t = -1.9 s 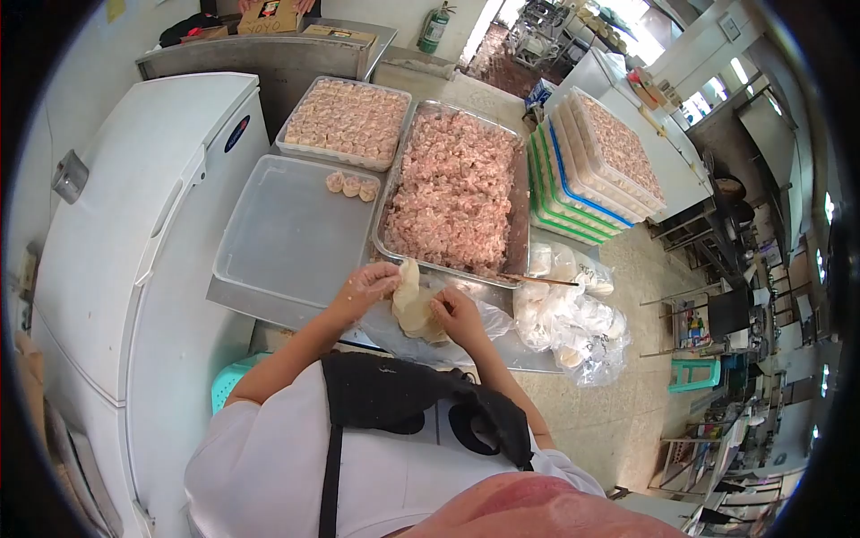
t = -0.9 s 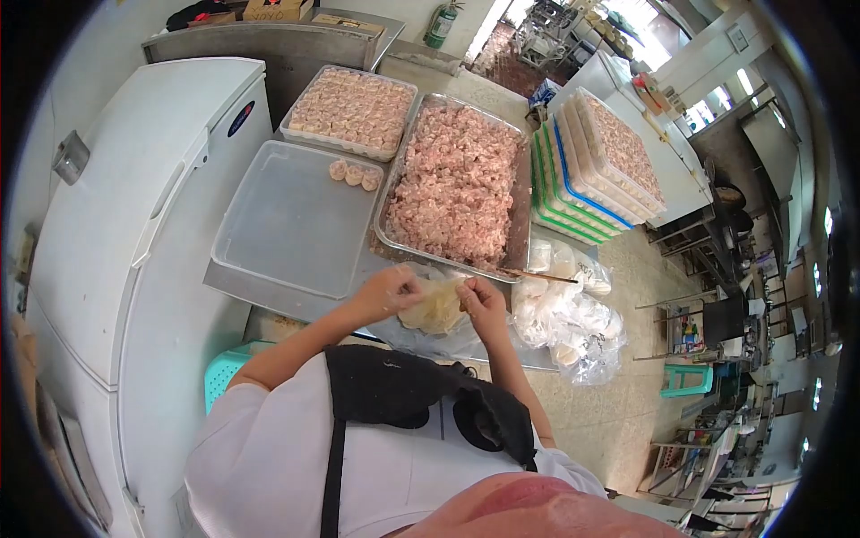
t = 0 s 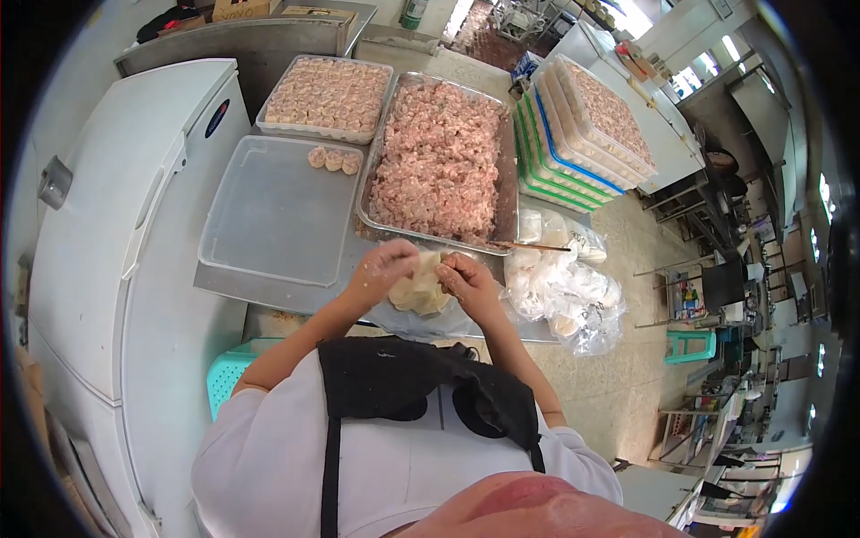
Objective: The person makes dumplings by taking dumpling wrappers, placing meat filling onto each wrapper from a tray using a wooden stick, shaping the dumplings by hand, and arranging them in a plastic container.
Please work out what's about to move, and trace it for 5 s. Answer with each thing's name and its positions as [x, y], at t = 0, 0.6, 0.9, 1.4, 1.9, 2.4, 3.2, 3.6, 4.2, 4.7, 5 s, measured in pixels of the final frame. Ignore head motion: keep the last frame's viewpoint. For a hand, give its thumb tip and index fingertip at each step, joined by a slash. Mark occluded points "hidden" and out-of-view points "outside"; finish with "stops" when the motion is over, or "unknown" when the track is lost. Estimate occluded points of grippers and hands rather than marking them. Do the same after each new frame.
wooden stick: [531, 246] [531, 246] [512, 243] [502, 246] [500, 244] [502, 229] [486, 216] [487, 225] [532, 228] [519, 243] [502, 240]
round dumpling wrapper: [425, 269] [360, 225] [366, 235] [393, 258] [416, 267] [450, 211] [426, 166] [441, 198] [476, 210] [442, 191] [441, 213]
left hand: [414, 259]/[418, 261] [346, 213]/[358, 206] [350, 219]/[361, 215] [376, 246]/[375, 238] [397, 256]/[395, 249] [419, 186]/[441, 178] [434, 180]/[437, 132] [445, 221]/[445, 193] [487, 229]/[480, 199] [459, 204]/[448, 182] [453, 226]/[442, 203]
right hand: [438, 270]/[437, 276] [455, 261]/[467, 262] [518, 240]/[524, 238] [512, 244]/[515, 244] [508, 246]/[512, 251] [512, 241]/[509, 234] [493, 218]/[489, 211] [497, 237]/[492, 223] [540, 245]/[532, 236] [525, 246]/[524, 239] [512, 241]/[515, 242]

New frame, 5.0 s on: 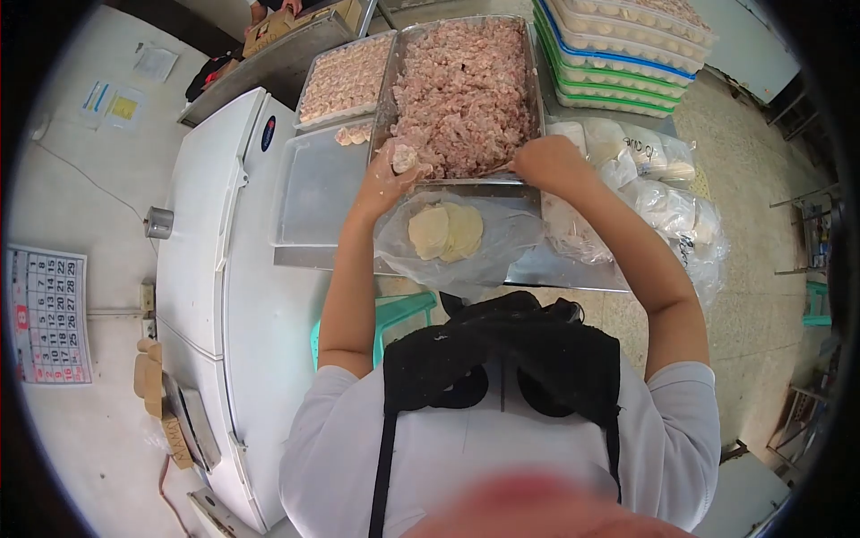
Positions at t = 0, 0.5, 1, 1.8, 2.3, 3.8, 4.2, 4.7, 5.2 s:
wooden stick: [507, 167] [479, 170] [463, 166] [448, 185] [485, 218] [506, 171] [514, 167] [487, 149] [460, 162]
round dumpling wrapper: [403, 159] [430, 169] [418, 159] [315, 169] [332, 139] [334, 147] stops
round dumpling wrapper: hidden hidden hidden hidden hidden [431, 220] [407, 210] [429, 213] [427, 141]
left hand: [425, 168]/[413, 147] [455, 185]/[448, 157] [441, 173]/[426, 137] [317, 179]/[315, 162] [339, 143]/[318, 120] [426, 235]/[426, 225] [408, 207]/[409, 204] [426, 204]/[435, 200] [380, 119]/[425, 110]
right hand: [527, 166]/[535, 167] [511, 177]/[508, 168] [501, 169]/[501, 153] [464, 211]/[472, 204] [492, 259]/[499, 257] [512, 174]/[530, 170] [523, 161]/[543, 162] [486, 150]/[488, 155] [462, 174]/[467, 158]

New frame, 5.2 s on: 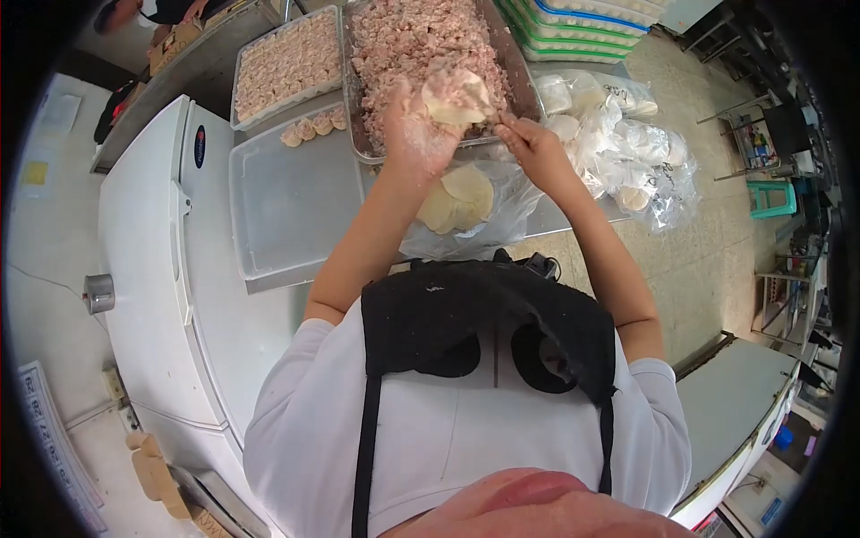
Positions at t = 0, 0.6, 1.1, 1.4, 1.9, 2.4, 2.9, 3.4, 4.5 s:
wooden stick: [492, 118] [495, 116] [524, 118] [514, 98] [525, 109] [433, 114] [460, 130] [528, 148] [543, 115]
round dumpling wrapper: [454, 98] [427, 109] [452, 110] [436, 110] [437, 114] [359, 124] [276, 163] [278, 142] [277, 142]
left hand: [396, 78]/[446, 66] [375, 95]/[418, 74] [480, 136]/[474, 102] [472, 118]/[446, 103] [470, 127]/[460, 84] [383, 142]/[363, 109] [286, 174]/[273, 149] [285, 144]/[261, 122] [459, 174]/[457, 173]
right hand: [501, 129]/[495, 114] [531, 131]/[525, 118] [565, 136]/[546, 123] [549, 110]/[534, 98] [560, 120]/[545, 109] [474, 117]/[462, 97] [491, 152]/[490, 141] [555, 182]/[550, 185] [552, 108]/[570, 99]

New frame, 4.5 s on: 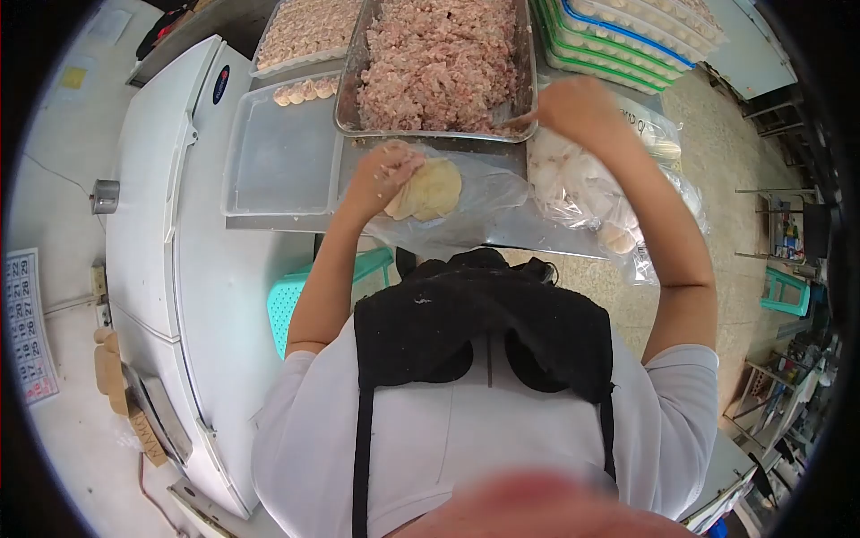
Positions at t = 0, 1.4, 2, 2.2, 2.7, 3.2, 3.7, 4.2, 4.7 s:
wooden stick: [521, 121] [383, 97] [506, 123] [470, 101] [476, 121] [510, 110] [362, 123] [332, 130] [491, 180]
round dumpling wrapper: [408, 182] [366, 88] [360, 97] [398, 109] [418, 112] [390, 99] [335, 115] [287, 119] [269, 103]
left hand: [415, 163]/[417, 162] [301, 64]/[356, 62] [365, 110]/[353, 73] [412, 119]/[397, 78] [439, 132]/[431, 99] [405, 116]/[398, 93] [342, 134]/[340, 113] [277, 143]/[283, 121] [263, 111]/[244, 91]
right hand: [533, 115]/[559, 111] [412, 116]/[419, 108] [520, 117]/[540, 125] [507, 104]/[514, 113] [509, 135]/[501, 121] [526, 112]/[531, 105] [397, 129]/[401, 112] [338, 139]/[348, 129] [493, 219]/[495, 213]

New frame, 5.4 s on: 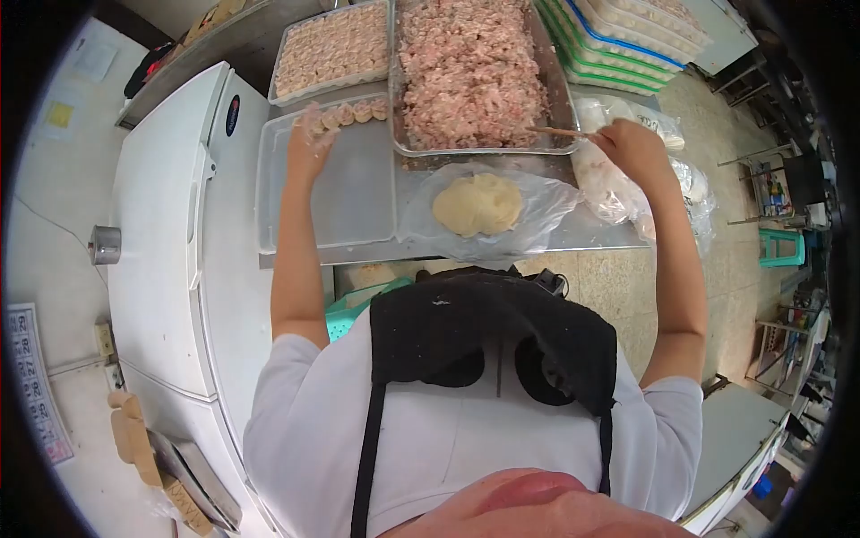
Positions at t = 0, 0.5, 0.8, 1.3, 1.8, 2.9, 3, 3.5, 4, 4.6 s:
wooden stick: [567, 132] [570, 131] [555, 144] [545, 143] [545, 129] [552, 138] [552, 135] [554, 135] [550, 142] [531, 136]
round dumpling wrapper: hidden [474, 205] [476, 209] [478, 207] [458, 202] [452, 160] [461, 154] [488, 204] [453, 145] [474, 132]
left hand: [336, 131]/[314, 104] [468, 218]/[458, 210] [470, 213]/[465, 206] [483, 200]/[479, 194] [464, 193]/[462, 191] [440, 140]/[450, 131] [445, 128]/[458, 120] [491, 202]/[495, 193] [447, 135]/[451, 128] [446, 110]/[464, 105]
right hand: [602, 134]/[609, 139] [592, 121]/[600, 122] [571, 139]/[580, 138] [561, 143]/[572, 150] [560, 131]/[558, 138] [569, 145]/[556, 163] [567, 140]/[553, 156] [563, 132]/[547, 151] [559, 134]/[541, 152] [540, 137]/[523, 144]

